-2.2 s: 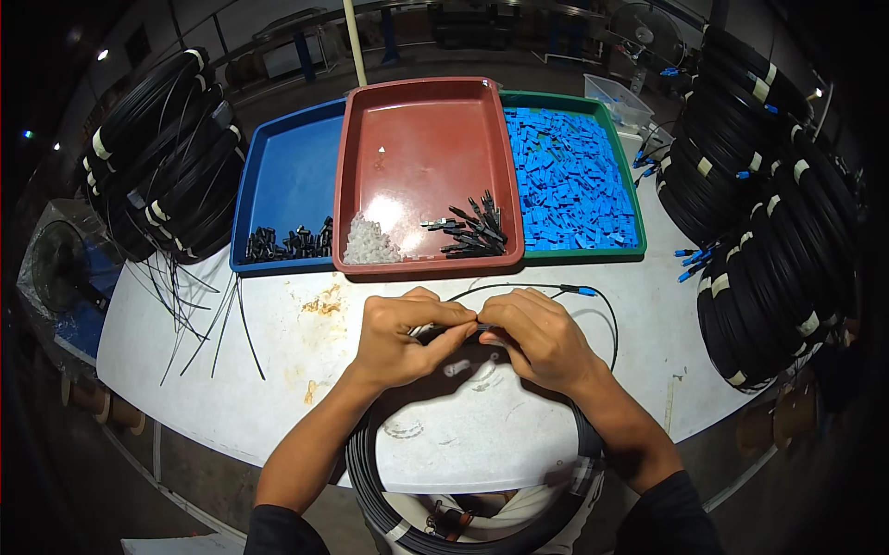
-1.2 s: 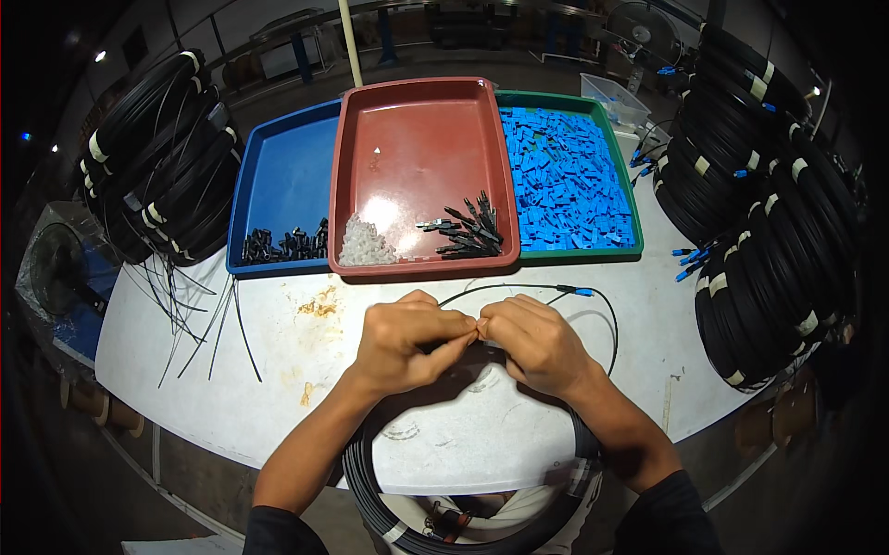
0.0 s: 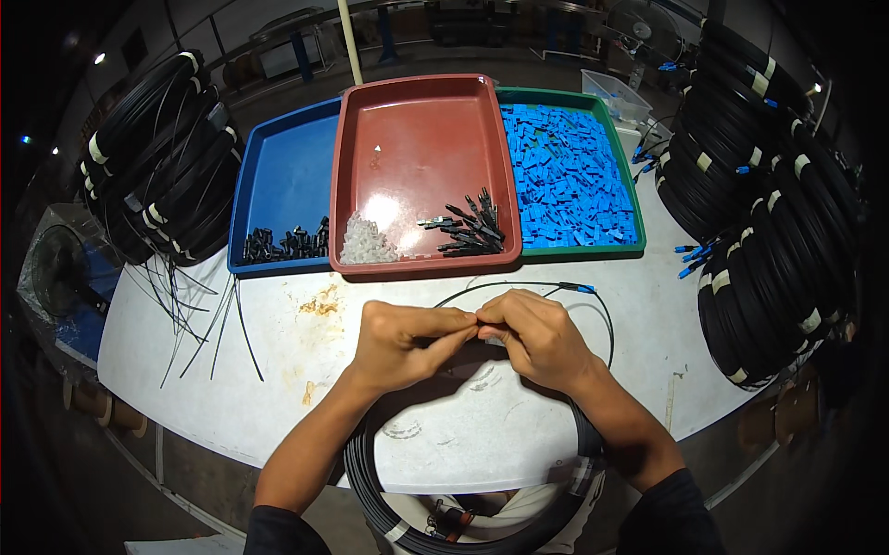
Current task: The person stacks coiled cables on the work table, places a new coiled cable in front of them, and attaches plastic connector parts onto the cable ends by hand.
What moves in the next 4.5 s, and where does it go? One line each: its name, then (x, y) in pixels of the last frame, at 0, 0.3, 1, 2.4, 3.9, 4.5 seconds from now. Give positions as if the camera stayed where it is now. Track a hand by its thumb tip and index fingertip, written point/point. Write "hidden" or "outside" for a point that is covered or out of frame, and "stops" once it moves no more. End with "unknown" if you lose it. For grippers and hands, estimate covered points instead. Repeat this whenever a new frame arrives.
coiled black cable: (472, 447) (473, 446) (473, 446) (472, 445) (469, 435) (463, 422)
black connector body: hidden hidden (482, 324) (462, 319) (467, 309) (479, 317)
left hand: (467, 333)/(471, 314) (466, 333)/(474, 322) (468, 328)/(471, 313) (464, 324)/(447, 281) (380, 251)/(390, 238) (398, 249)/(402, 243)
right hand: (492, 329)/(492, 324) (496, 329)/(494, 327) (496, 327)/(494, 322) (503, 330)/(469, 316) (509, 325)/(481, 309) (517, 328)/(490, 316)

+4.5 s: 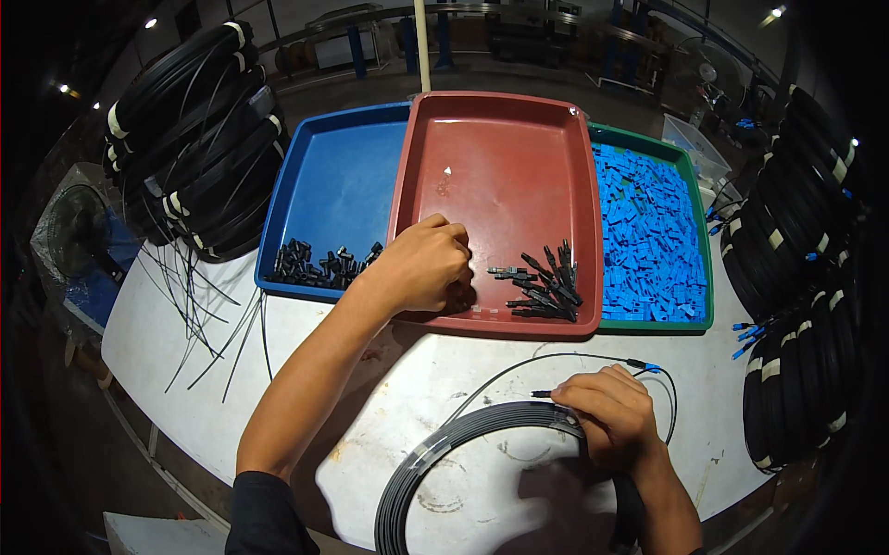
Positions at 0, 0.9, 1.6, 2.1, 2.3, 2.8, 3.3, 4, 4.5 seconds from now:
coiled black cable: (508, 502) (505, 504) (512, 512) (514, 522) stops
black connector body: (545, 394) (544, 393) (536, 381) (554, 370) (558, 371) (553, 377) (548, 379) (543, 385) (551, 381)
small translucent white cap: hidden hidden (472, 267) (520, 362) (531, 367) (535, 375) (531, 374) (527, 379) (528, 382)
left hand: (456, 292)/(461, 286) (450, 290)/(456, 280) (476, 275)/(474, 263) (512, 364)/(518, 353) (514, 372)/(522, 364) (518, 380)/(531, 372) (512, 384)/(528, 374) (503, 388)/(524, 377) (518, 388)/(529, 367)
right hand: (581, 410)/(558, 397) (579, 410)/(557, 395) (570, 392)/(552, 381) (579, 382)/(573, 372) (584, 383)/(578, 372) (583, 390)/(573, 379) (578, 392)/(567, 381) (572, 393)/(560, 385) (569, 389)/(577, 373)

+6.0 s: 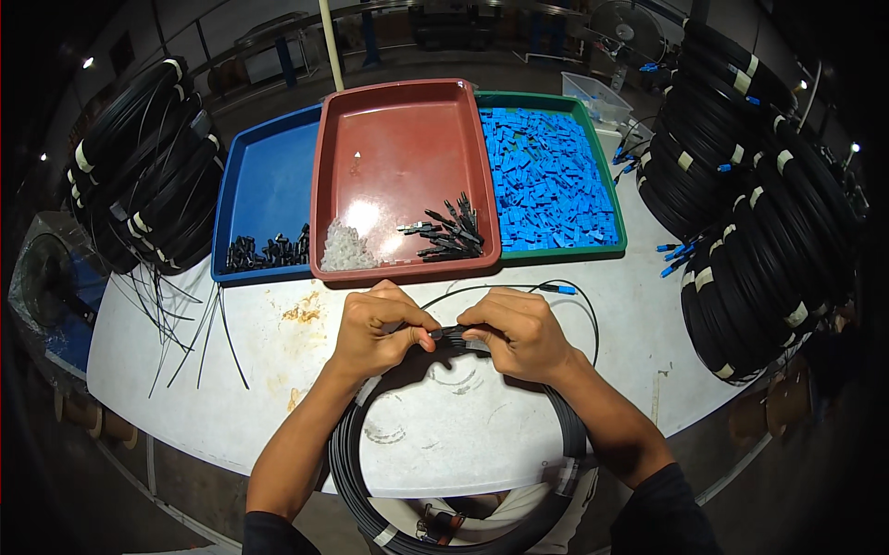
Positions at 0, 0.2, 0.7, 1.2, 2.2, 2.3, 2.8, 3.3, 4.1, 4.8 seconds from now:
coiled black cable: (456, 450) (457, 448) (456, 444) (447, 437) (472, 403) (473, 404) (478, 404) (478, 406) (457, 445) (456, 448)
black connector body: (450, 332) (450, 321) (476, 285) (539, 227) (551, 236) (553, 237) (548, 238) (546, 238) (464, 286) (457, 313)
small translucent white cap: (431, 334) (430, 321) hidden hidden (537, 226) (539, 226) (533, 227) (531, 226) (448, 282) hidden
left hand: (435, 336)/(435, 325) (437, 329)/(433, 315) (426, 317)/(423, 287) (435, 274)/(438, 260) (520, 177)/(533, 167) (517, 183)/(530, 175) (511, 203)/(517, 191) (511, 201)/(520, 190) (420, 285)/(415, 274) (440, 311)/(441, 299)
right hand: (468, 333)/(468, 323) (467, 330)/(470, 317) (478, 293)/(483, 280) (545, 237)/(550, 232) (559, 247)/(565, 240) (560, 246)/(566, 239) (555, 247)/(562, 241) (554, 248)/(560, 241) (481, 298)/(473, 279) (468, 335)/(459, 309)

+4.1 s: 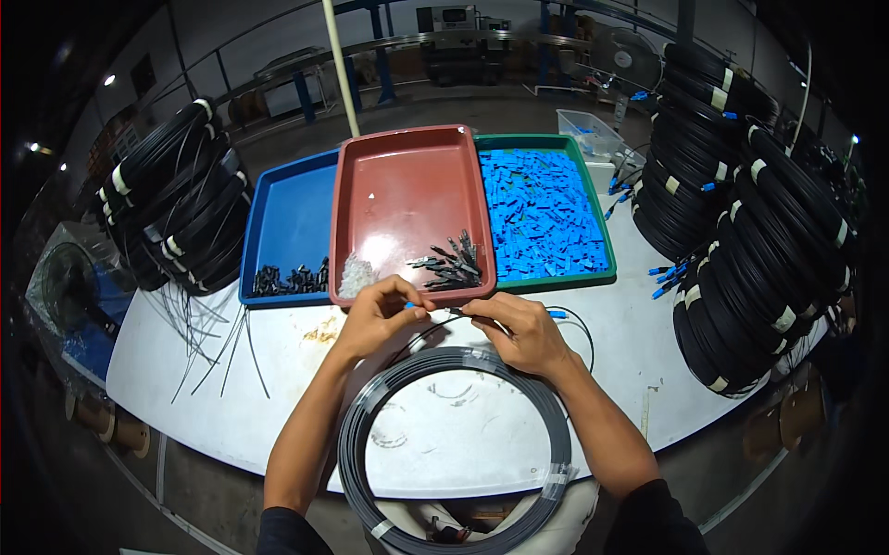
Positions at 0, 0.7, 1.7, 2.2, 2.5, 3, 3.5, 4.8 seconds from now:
black connector body: (463, 312) (455, 335) (463, 322) (462, 319) (462, 324) (467, 324) (466, 335) (457, 337)
blue connector housing: (410, 305) hidden hidden (421, 318) (430, 327) (441, 325) (443, 336) (434, 338)
left hand: (426, 312)/(421, 302) (442, 334)/(443, 323) (437, 328)/(436, 320) (431, 331)/(414, 283) (437, 341)/(428, 287) (435, 334)/(431, 300) (443, 345)/(441, 328) (432, 346)/(432, 332)
right hand: (478, 323)/(470, 306) (465, 354)/(457, 332) (479, 330)/(479, 318) (481, 325)/(484, 315) (478, 331)/(479, 322) (478, 329)/(482, 321) (478, 336)/(478, 329) (463, 346)/(461, 332)

